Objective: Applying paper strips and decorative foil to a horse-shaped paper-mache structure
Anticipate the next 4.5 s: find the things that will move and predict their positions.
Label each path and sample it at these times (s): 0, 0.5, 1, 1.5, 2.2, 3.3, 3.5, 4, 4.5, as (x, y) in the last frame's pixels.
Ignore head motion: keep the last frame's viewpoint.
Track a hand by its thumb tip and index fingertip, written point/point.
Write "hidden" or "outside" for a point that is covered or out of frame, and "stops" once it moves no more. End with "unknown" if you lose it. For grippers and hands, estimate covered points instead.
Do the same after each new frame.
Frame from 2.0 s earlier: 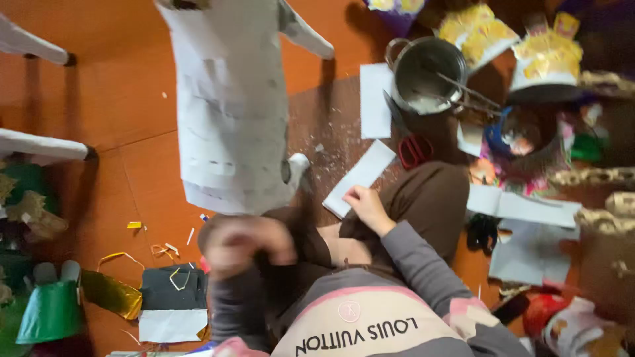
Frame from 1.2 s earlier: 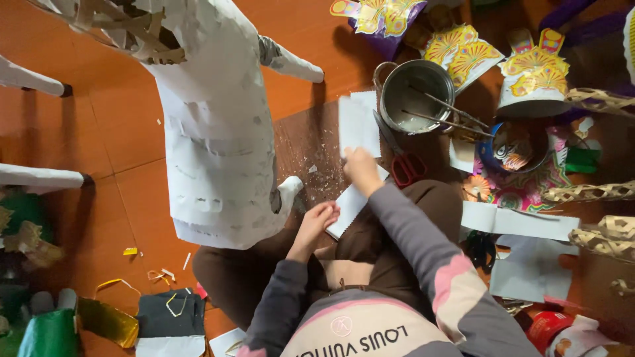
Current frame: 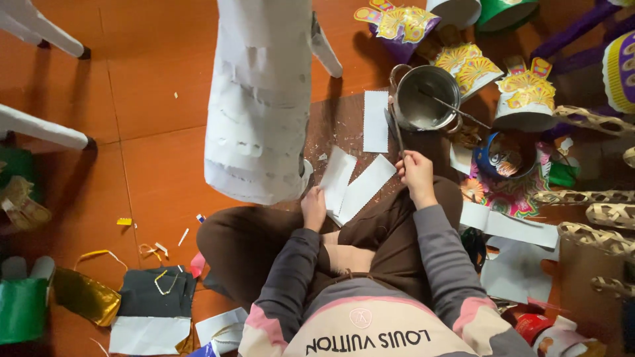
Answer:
wooden glue stick: (397, 137) (331, 177) (345, 221) (357, 209) (344, 172) (370, 175) (422, 123) (433, 136) (433, 136)
white paper strip: (335, 177) (325, 184) (332, 195) (329, 179) (328, 182) (330, 183) (329, 179) (322, 142) outside
left hand: (323, 189)/(322, 187) (330, 190)/(319, 186) (328, 193)/(325, 195) (328, 195)/(323, 195) (329, 196)/(325, 195) (320, 210)/(328, 201) (328, 201)/(329, 195) (289, 158)/(285, 143) outside
right hand: (407, 157)/(401, 153) (347, 193)/(339, 183) (362, 238)/(357, 230) (376, 235)/(369, 217) (356, 195)/(350, 180) (374, 191)/(364, 176) (431, 153)/(424, 140) (357, 138)/(356, 133) outside

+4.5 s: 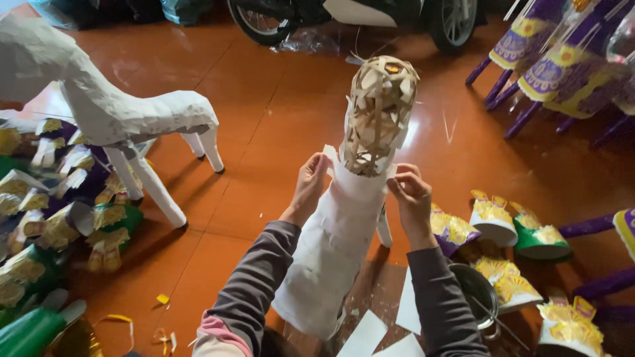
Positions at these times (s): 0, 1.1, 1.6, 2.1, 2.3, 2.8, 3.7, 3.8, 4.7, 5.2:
wooden glue stick: (474, 327) (474, 327) (474, 327) (474, 327) (474, 327) (470, 308) (398, 196) (397, 198) (426, 261) (447, 321)
left hand: (324, 153)/(332, 164) (344, 154)/(356, 142) (334, 157)/(352, 151) (309, 163)/(316, 145) (369, 312)/(379, 303) outside (384, 210)/(395, 191) (381, 206)/(393, 188) (378, 196)/(388, 176) (390, 214)/(387, 180)
right hand: (387, 179)/(390, 183) (396, 158)/(370, 155) (375, 192)/(386, 168) (406, 236)/(408, 213) (350, 344)/(352, 329) (468, 310)/(476, 317) (402, 226)/(402, 214) (401, 227)/(400, 214) (428, 286)/(419, 271) (447, 344)/(439, 331)

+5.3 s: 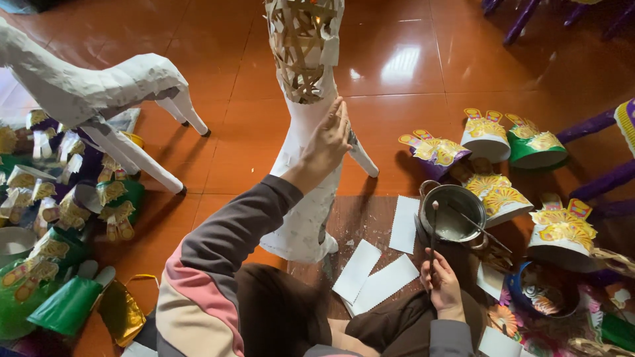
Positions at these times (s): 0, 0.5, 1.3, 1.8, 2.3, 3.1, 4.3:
wooden glue stick: (434, 239) (431, 238) (366, 250) (408, 213) (400, 229) (347, 260) (351, 242)
white paper strip: (356, 271) (356, 271) (356, 271) (355, 260) (356, 256) (354, 262) (353, 262)
left hand: (355, 148)/(341, 114) (367, 139)/(362, 122) (350, 273)/(336, 265) (346, 267)/(335, 260) (347, 267)/(342, 271) (350, 271)/(350, 270) (347, 272)/(345, 275)
right hand: (434, 260)/(427, 250) (434, 259)/(429, 248) (388, 285)/(382, 270) (416, 242)/(426, 234) (409, 260)/(408, 254) (369, 292)/(367, 282) (362, 269)/(359, 257)

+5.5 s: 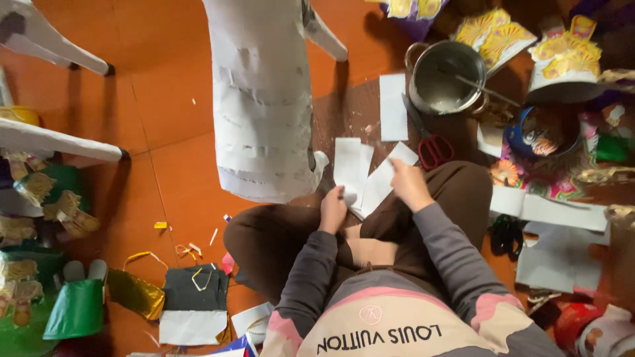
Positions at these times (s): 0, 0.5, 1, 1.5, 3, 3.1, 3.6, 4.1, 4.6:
wooden glue stick: (394, 164) (461, 115) stops
white paper strip: (347, 169) (372, 170) outside outside outside outside outside outside hidden
left hand: (340, 200)/(344, 187) (371, 177)/(365, 181) (233, 78)/(220, 62) outside outside outside outside outside (339, 190)/(335, 184)
right hand: (395, 175)/(390, 159) (378, 182)/(367, 161) outside outside outside outside outside outside (373, 190)/(375, 189)

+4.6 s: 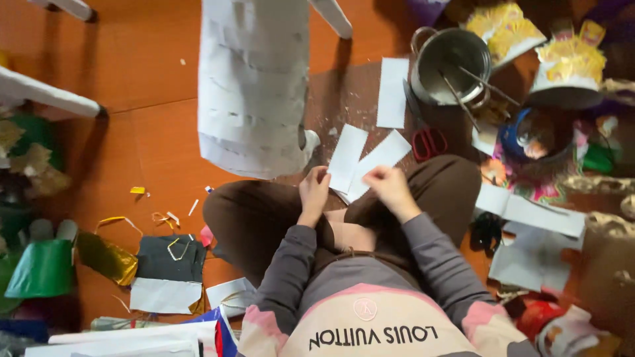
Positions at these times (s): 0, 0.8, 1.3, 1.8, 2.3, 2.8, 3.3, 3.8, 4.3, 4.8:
wooden glue stick: (460, 103) (428, 99) (419, 106) (351, 153) (354, 184) (355, 169) (356, 150) (375, 148) (426, 94) (426, 94)
white paper strip: (346, 158) (345, 159) (333, 156) (337, 158) (338, 164) (338, 158) (339, 159) (330, 158) (350, 171) (310, 126)
left hand: (329, 175)/(325, 168) (333, 177)/(326, 172) (328, 173)/(325, 169) (333, 167)/(326, 165) (331, 167)/(327, 166) (331, 169)/(329, 172) (333, 170)/(329, 170) (331, 182)/(316, 166) (348, 168)/(349, 166) (280, 127)/(269, 115)
right hand: (363, 178)/(365, 177) (436, 138)/(435, 124) (419, 138)/(415, 132) (374, 173)/(365, 161) (378, 204)/(373, 196) (375, 198)/(364, 178) (374, 180)/(365, 162) (379, 155)/(371, 141) (361, 173)/(350, 172) (336, 146)/(330, 136)

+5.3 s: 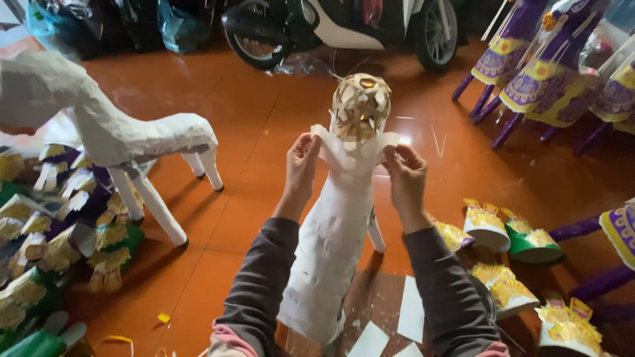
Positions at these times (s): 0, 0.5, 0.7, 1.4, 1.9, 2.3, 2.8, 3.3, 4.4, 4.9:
wooden glue stick: (441, 303) (441, 303) (441, 303) (441, 303) (441, 303) (441, 303) (447, 293) (441, 295) (403, 309) (368, 316)
white paper strip: (368, 342) (368, 342) (368, 342) (368, 342) (368, 342) (368, 342) (368, 342) (368, 341) (359, 331) (360, 339)
left hand: (318, 137)/(321, 138) (324, 124)/(329, 130) (329, 126)/(331, 131) (323, 134)/(330, 124) (304, 142)/(306, 124) outside outside outside/(346, 344) (354, 346)/(350, 343) (359, 356)/outside
right hand: (386, 147)/(387, 152) (382, 141)/(381, 141) (377, 139)/(381, 137) (387, 145)/(389, 135) (416, 156)/(416, 144) outside (429, 304)/(453, 294) (446, 336)/(447, 320) (416, 354)/(410, 341) (386, 356)/(380, 340)

